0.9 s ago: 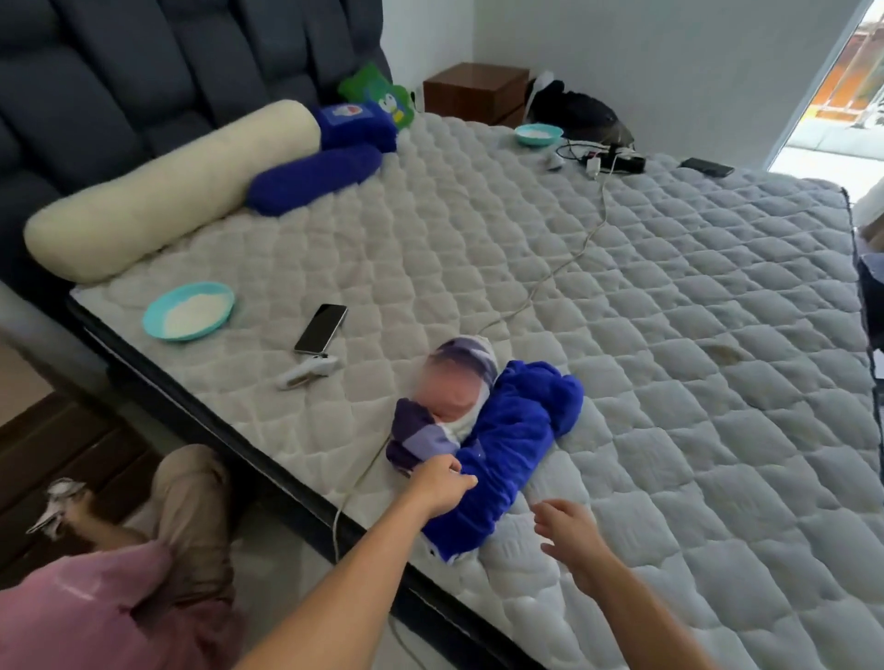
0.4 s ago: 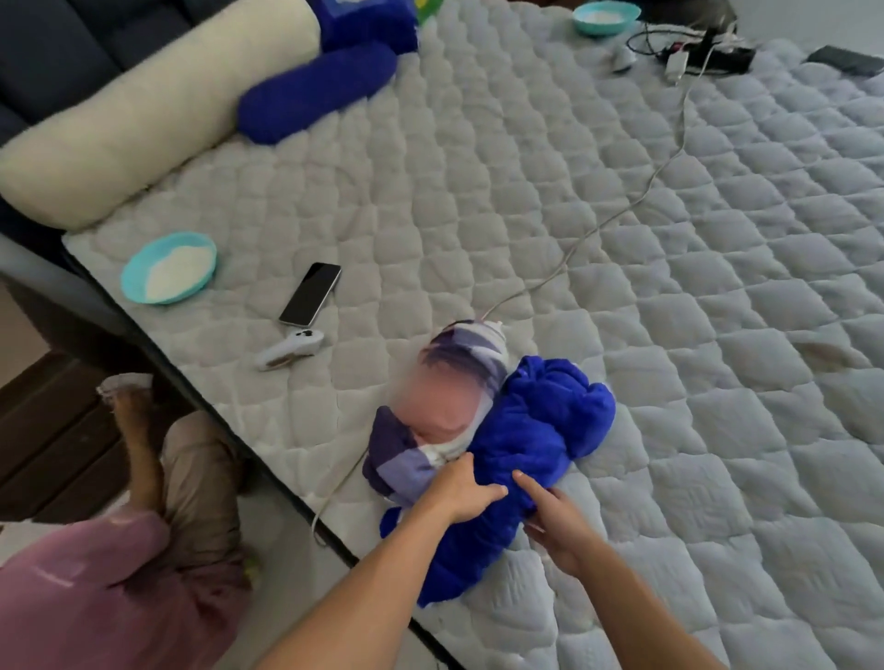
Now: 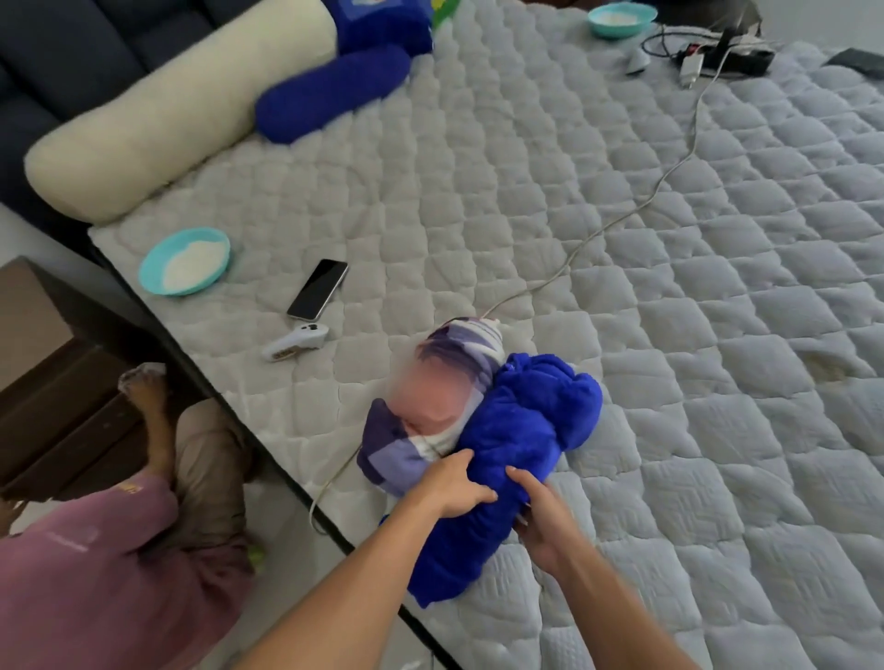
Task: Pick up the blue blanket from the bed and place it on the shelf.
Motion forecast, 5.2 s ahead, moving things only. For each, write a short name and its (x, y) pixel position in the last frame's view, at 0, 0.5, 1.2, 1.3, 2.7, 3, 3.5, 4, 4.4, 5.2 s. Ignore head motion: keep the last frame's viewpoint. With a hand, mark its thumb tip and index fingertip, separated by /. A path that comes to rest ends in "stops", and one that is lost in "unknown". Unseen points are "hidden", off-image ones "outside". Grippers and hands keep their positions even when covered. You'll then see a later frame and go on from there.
blue rolled blanket: (506, 466) (427, 533) hidden hidden hidden hidden outside outside outside hidden
left hand: (496, 491)/(465, 446) (428, 599)/(385, 508) unknown
right hand: (501, 474)/(499, 467) (438, 555)/(433, 513) unknown

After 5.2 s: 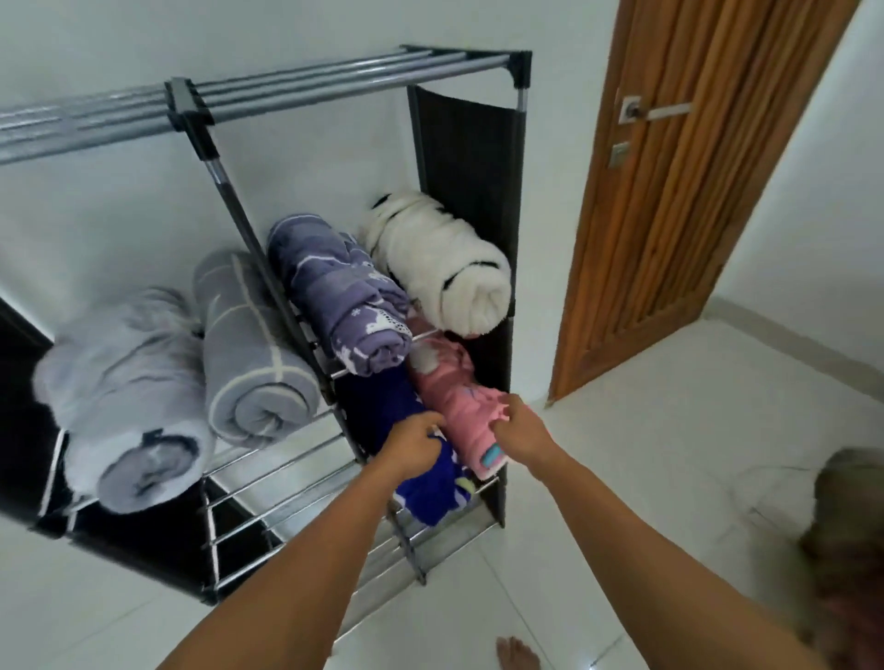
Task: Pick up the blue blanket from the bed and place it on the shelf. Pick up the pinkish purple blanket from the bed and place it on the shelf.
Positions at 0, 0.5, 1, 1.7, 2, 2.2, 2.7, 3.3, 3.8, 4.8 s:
pink and purple rolled blanket: hidden hidden hidden hidden hidden hidden hidden hidden outside (318, 570)
left hand: (428, 445)/(444, 431) outside unknown
right hand: (496, 423)/(500, 399) outside unknown

